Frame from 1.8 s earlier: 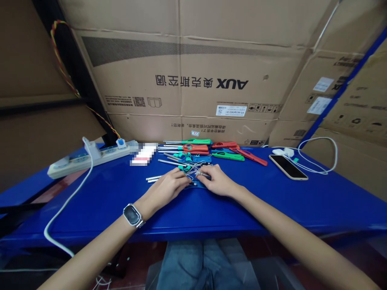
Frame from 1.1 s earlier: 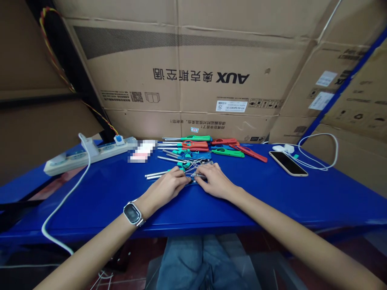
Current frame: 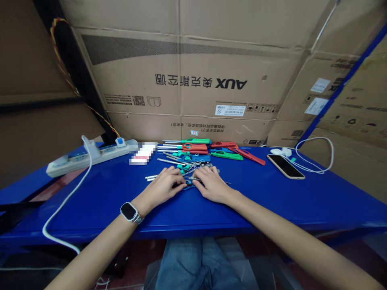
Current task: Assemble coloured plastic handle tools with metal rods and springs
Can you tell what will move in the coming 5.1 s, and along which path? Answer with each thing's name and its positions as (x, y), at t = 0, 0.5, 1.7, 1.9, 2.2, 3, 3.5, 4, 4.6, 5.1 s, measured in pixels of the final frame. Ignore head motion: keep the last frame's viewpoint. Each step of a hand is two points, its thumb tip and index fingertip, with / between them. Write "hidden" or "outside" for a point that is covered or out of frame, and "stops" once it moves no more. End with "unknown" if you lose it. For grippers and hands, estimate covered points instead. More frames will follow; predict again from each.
half-assembled blue lighter with metal rod: (191, 184) (193, 181) (196, 184) (196, 184) (198, 184) (199, 183) (199, 184) (193, 184) (183, 184) (183, 183)
left hand: (187, 184)/(185, 186) (192, 179)/(189, 176) (196, 188)/(195, 182) (196, 188)/(196, 182) (195, 189)/(198, 186) (196, 189)/(198, 186) (197, 187)/(201, 182) (186, 187)/(188, 178) (176, 185)/(182, 183) (177, 183)/(182, 181)
right hand: (193, 181)/(194, 181) (197, 176)/(194, 177) (203, 183)/(198, 181) (203, 182)/(198, 181) (203, 183)/(199, 182) (208, 186)/(201, 184) (207, 188)/(202, 187) (208, 186)/(202, 186) (189, 181)/(187, 183) (192, 180)/(190, 182)

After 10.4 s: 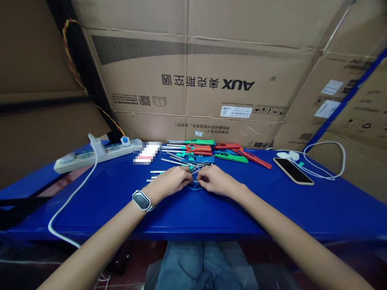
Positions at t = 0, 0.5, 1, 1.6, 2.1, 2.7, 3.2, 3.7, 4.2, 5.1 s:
small green plastic trigger piece: hidden hidden hidden hidden hidden hidden (188, 148) (192, 160) (197, 167) (198, 170)
left hand: (189, 181)/(192, 184) (186, 180)/(190, 184) (187, 182)/(188, 186) (191, 193)/(191, 186) (189, 192)/(192, 185) (176, 162)/(179, 164) (178, 163)/(181, 164) (189, 166)/(194, 160) (193, 168)/(196, 167) (200, 172)/(198, 177)
right hand: (200, 182)/(198, 184) (201, 181)/(199, 184) (204, 182)/(200, 185) (200, 186)/(199, 189) (202, 188)/(196, 182) (194, 159)/(192, 162) (190, 155)/(189, 153) (192, 161)/(193, 161) (197, 168)/(195, 165) (196, 165)/(198, 166)

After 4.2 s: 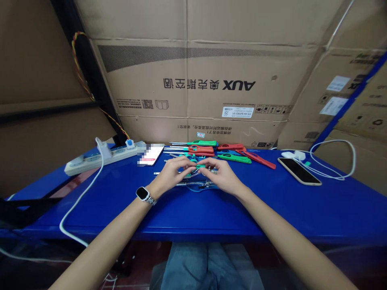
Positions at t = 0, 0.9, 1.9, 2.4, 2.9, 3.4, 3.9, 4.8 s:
small green plastic trigger piece: (198, 168) (200, 170) (198, 176) (196, 173) (195, 183) (197, 185) (200, 186) (202, 183)
left hand: (195, 169)/(197, 168) (201, 172)/(200, 178) (199, 173)/(195, 173) (197, 174)/(194, 173) (194, 180)/(195, 182) (194, 183)/(196, 185) (195, 184)/(197, 185) (193, 188)/(193, 191)
right hand: (198, 169)/(196, 165) (197, 166)/(199, 167) (195, 167)/(198, 171) (196, 171)/(199, 172) (212, 191)/(206, 188) (210, 191)/(207, 192) (204, 188)/(204, 187) (203, 183)/(202, 186)

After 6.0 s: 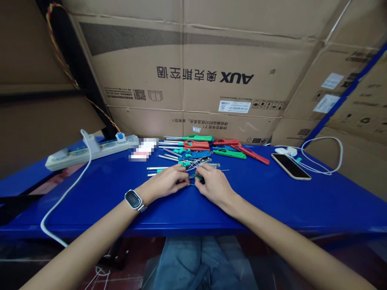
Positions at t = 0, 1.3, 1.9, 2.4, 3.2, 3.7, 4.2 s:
left hand: (188, 183)/(186, 187) (190, 183)/(186, 187) (188, 180)/(189, 179) (184, 182)/(184, 182) (182, 183)/(184, 182) (185, 173)/(188, 174) (190, 171)/(190, 175)

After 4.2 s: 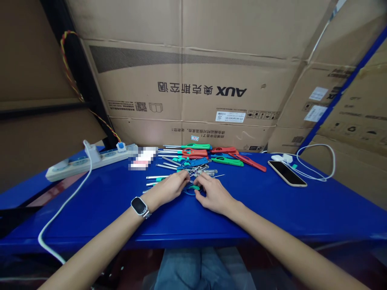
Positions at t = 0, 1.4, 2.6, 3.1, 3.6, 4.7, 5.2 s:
left hand: (189, 179)/(189, 184) (190, 192)/(188, 197) (188, 187)/(188, 191) (184, 192)/(189, 190) (183, 191)/(190, 189) (176, 193)/(181, 191) (177, 190)/(181, 191)
right hand: (197, 191)/(194, 187) (195, 187)/(194, 188) (195, 191)/(195, 187) (195, 191)/(193, 187) (195, 191)/(194, 187) (195, 190)/(197, 189) (185, 190)/(185, 190)

